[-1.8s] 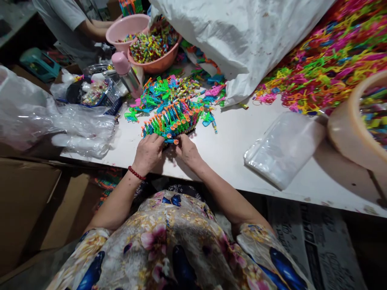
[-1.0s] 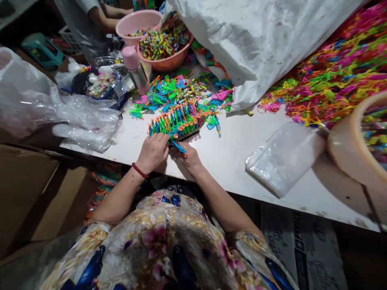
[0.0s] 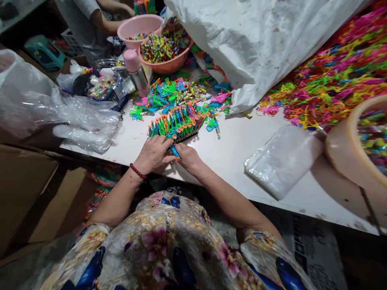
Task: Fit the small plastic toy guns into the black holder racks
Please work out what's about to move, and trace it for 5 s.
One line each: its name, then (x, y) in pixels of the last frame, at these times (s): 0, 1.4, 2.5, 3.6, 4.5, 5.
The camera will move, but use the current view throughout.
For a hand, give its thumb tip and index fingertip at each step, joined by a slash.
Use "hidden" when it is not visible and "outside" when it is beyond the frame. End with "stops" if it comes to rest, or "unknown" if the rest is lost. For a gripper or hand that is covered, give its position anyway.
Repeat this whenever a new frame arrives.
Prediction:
black holder rack filled with toy guns: (177, 126) (173, 124) (172, 128) (176, 140) stops
blue toy gun: (175, 151) (174, 147) (221, 141) stops
orange toy gun: hidden hidden hidden (198, 155) (206, 152) (202, 155)
left hand: (177, 157)/(171, 143) (181, 155)/(170, 140) (159, 141)/(158, 130) (171, 150)/(174, 135) (193, 145)/(199, 133) (194, 145)/(200, 132)
right hand: (170, 154)/(172, 149) (168, 151)/(173, 149) (193, 154)/(196, 154) (188, 151)/(187, 145) stops

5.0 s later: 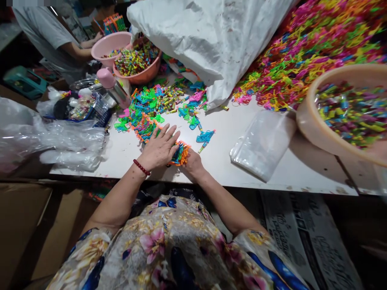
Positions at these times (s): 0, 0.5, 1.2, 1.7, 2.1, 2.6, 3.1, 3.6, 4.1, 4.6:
orange toy gun: (184, 155) (185, 147) (188, 135) stops
blue toy gun: hidden hidden (177, 153) (178, 154) (187, 147) (195, 128) stops
pink toy gun: hidden hidden hidden hidden hidden hidden (176, 150) (181, 150) (194, 135) (194, 135)
left hand: (177, 146)/(181, 134) (178, 146)/(180, 133) (177, 145)/(182, 133) (179, 146)/(182, 133) (179, 146)/(182, 133) (178, 146)/(181, 131) (178, 145)/(180, 131) (179, 146)/(181, 131) (173, 140)/(177, 125) (174, 143)/(177, 133)

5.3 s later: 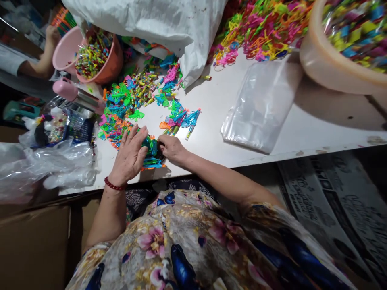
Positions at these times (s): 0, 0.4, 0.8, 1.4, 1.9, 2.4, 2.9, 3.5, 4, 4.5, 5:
black holder rack filled with toy guns: (137, 143) (140, 141) (145, 143) (141, 144) (134, 145) (134, 142) (129, 149) (129, 147) (128, 148) (122, 150) (123, 148)
green toy gun: (154, 146) (164, 132) (157, 126) (157, 126) (157, 126) hidden hidden hidden hidden hidden hidden
orange toy gun: hidden hidden hidden hidden hidden hidden (156, 143) (157, 144) (157, 146) (166, 134) (172, 141)
left hand: (146, 148)/(150, 129) (149, 143)/(153, 128) (145, 143)/(149, 125) (133, 145)/(143, 127) (113, 149)/(113, 134) (118, 141)/(125, 138) (143, 155)/(137, 137) (149, 148)/(152, 138) (150, 148)/(154, 140) (150, 153)/(153, 137) (141, 152)/(141, 145)
right hand: (161, 147)/(157, 147) (159, 140)/(157, 142) (158, 133)/(160, 140) (158, 145)/(151, 142) (164, 173)/(164, 174) (164, 155)/(166, 152) (164, 149)/(161, 146) (163, 151)/(160, 149) (162, 152)/(159, 150) (166, 147)/(172, 154) (159, 154)/(157, 154)

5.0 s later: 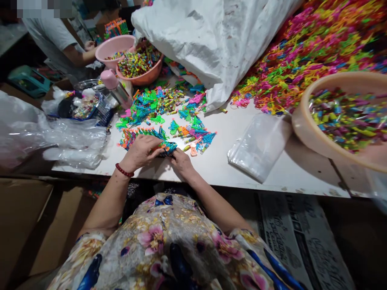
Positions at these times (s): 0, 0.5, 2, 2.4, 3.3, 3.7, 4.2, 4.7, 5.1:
black holder rack filled with toy guns: (147, 142) (143, 142) (146, 147) (144, 148) (140, 149) stops
blue toy gun: hidden hidden (190, 142) (180, 140) stops
left hand: (164, 149)/(163, 144) (163, 149)/(163, 146) (153, 165)/(149, 161) (157, 165)/(155, 157) (151, 168)/(146, 168) (148, 166)/(147, 167) (155, 160)/(158, 146) (153, 159)/(153, 140) (151, 158)/(153, 137)
right hand: (169, 158)/(167, 157) (174, 148)/(175, 154) (181, 152)/(181, 161) (164, 157)/(159, 151) (155, 160)/(153, 159) (156, 160)/(154, 158) (156, 158)/(153, 157) (154, 158)/(153, 156) (153, 160)/(153, 155)

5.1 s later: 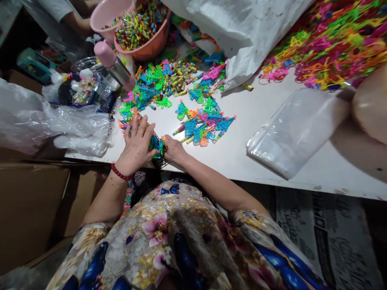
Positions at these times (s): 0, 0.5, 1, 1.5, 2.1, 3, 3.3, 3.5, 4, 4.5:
black holder rack filled with toy guns: (143, 139) (143, 139) (144, 139) (145, 138) (143, 139) (144, 134) (142, 133) (141, 131) stops
left hand: (156, 148)/(157, 125) (156, 145)/(158, 131) (154, 144)/(158, 123) (152, 142)/(153, 121) (166, 156)/(163, 126) (148, 146)/(156, 136) (146, 142)/(153, 134) (146, 140)/(152, 131) stops
right hand: (159, 149)/(159, 143) (163, 149)/(158, 146) (163, 148)/(159, 146) (162, 147)/(159, 141) (159, 149)/(159, 144) (159, 145)/(156, 143) (161, 143)/(156, 143) (161, 145)/(156, 143) (163, 145)/(160, 145) (174, 133)/(177, 131)

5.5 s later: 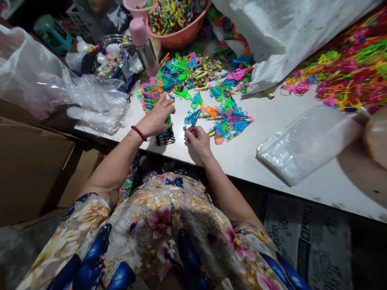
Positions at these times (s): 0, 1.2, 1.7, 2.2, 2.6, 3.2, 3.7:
black holder rack filled with toy guns: (158, 112) (160, 113) (157, 113) (167, 111) (169, 110) (167, 116) (167, 116)
blue toy gun: (193, 118) (202, 115) (201, 112) stops
left hand: (167, 122)/(173, 116) (177, 114)/(179, 104) (153, 135)/(153, 131) (167, 138)/(171, 138) (165, 122)/(176, 114) (176, 128)/(182, 116) (179, 126)/(184, 124)
right hand: (184, 129)/(190, 132) (186, 122)/(188, 124) (173, 139)/(174, 144) (178, 138)/(179, 136) (174, 137)/(175, 135) (179, 137)/(179, 137) (179, 137)/(179, 140)

